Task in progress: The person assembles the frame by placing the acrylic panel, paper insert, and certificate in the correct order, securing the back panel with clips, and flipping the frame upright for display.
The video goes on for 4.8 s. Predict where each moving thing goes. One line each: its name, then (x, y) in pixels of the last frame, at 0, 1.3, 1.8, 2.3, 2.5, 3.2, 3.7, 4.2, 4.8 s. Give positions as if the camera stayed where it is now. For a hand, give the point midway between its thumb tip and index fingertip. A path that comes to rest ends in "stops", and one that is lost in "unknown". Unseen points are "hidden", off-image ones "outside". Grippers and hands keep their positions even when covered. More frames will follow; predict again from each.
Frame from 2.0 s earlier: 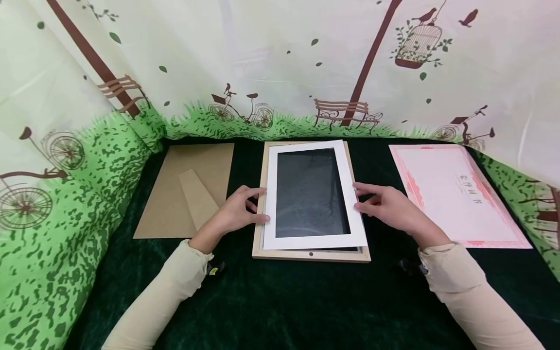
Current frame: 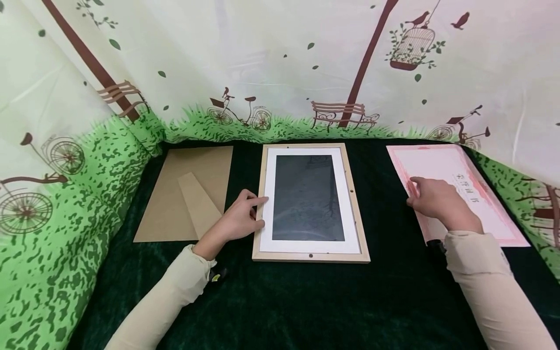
pink-bordered certificate with white back: (449, 192) hidden hidden (422, 192) (420, 187) (405, 190) (386, 186) (353, 187) (322, 191)
left hand: (270, 211) (270, 211) (273, 211) (274, 211) (274, 212) (275, 211) (273, 211) (273, 211) (274, 194)

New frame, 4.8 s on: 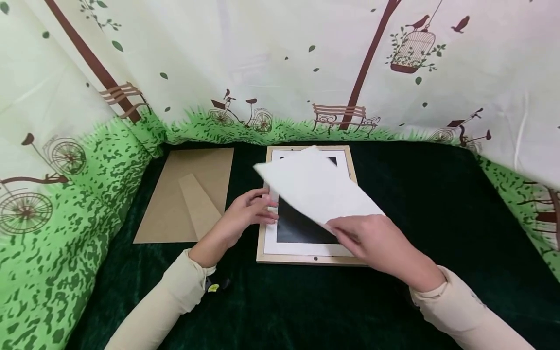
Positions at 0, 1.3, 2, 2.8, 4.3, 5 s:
pink-bordered certificate with white back: (322, 193) (318, 212) (321, 202) (318, 199) (313, 200) (313, 200)
left hand: (275, 195) (266, 194) (270, 196) (274, 204) (281, 226) unknown
right hand: (335, 233) (365, 197) (366, 199) (364, 199) (350, 217) (363, 218)

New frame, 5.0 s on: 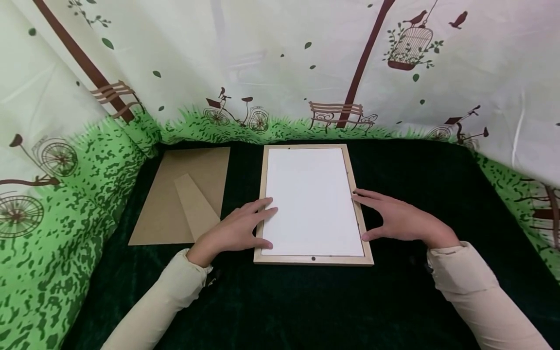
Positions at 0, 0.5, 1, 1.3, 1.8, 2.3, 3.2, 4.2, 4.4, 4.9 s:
brown back panel with stand: (185, 193) (185, 193) (185, 193) (185, 193) (186, 194) (183, 193) hidden (212, 204) (220, 199) (224, 199)

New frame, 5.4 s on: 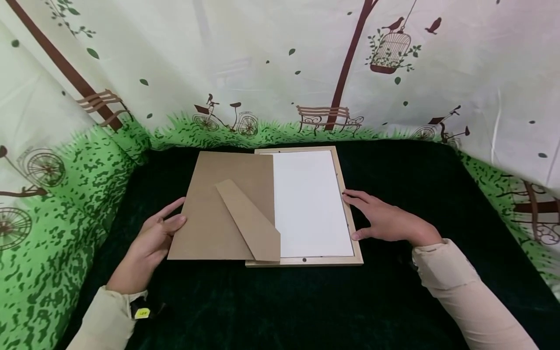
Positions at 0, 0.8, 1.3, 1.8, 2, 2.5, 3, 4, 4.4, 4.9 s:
brown back panel with stand: (231, 203) (258, 201) (274, 200) (289, 200) (296, 199) stops
left hand: (185, 207) (214, 202) (233, 201) (248, 200) (255, 199) (262, 202) (260, 207) (277, 234) (278, 235) (281, 237)
right hand: (351, 216) (351, 216) (352, 217) (351, 204) stops

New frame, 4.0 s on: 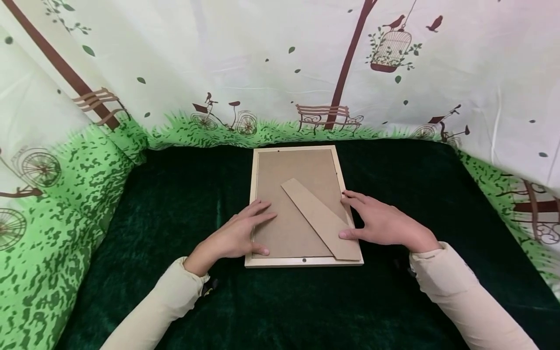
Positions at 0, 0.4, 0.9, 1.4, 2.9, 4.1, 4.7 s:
left hand: (277, 235) (278, 235) (280, 238) (286, 242) (274, 231) stops
right hand: (344, 219) (342, 230) (343, 227) (326, 236) (333, 218) (351, 220) (351, 227)

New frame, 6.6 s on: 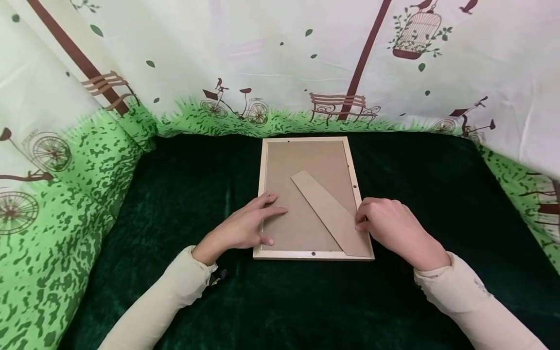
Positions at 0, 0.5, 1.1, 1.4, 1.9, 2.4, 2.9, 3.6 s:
right hand: (365, 229) (364, 227) (355, 175) (355, 173) (355, 174) (354, 176) (349, 217) (338, 240)

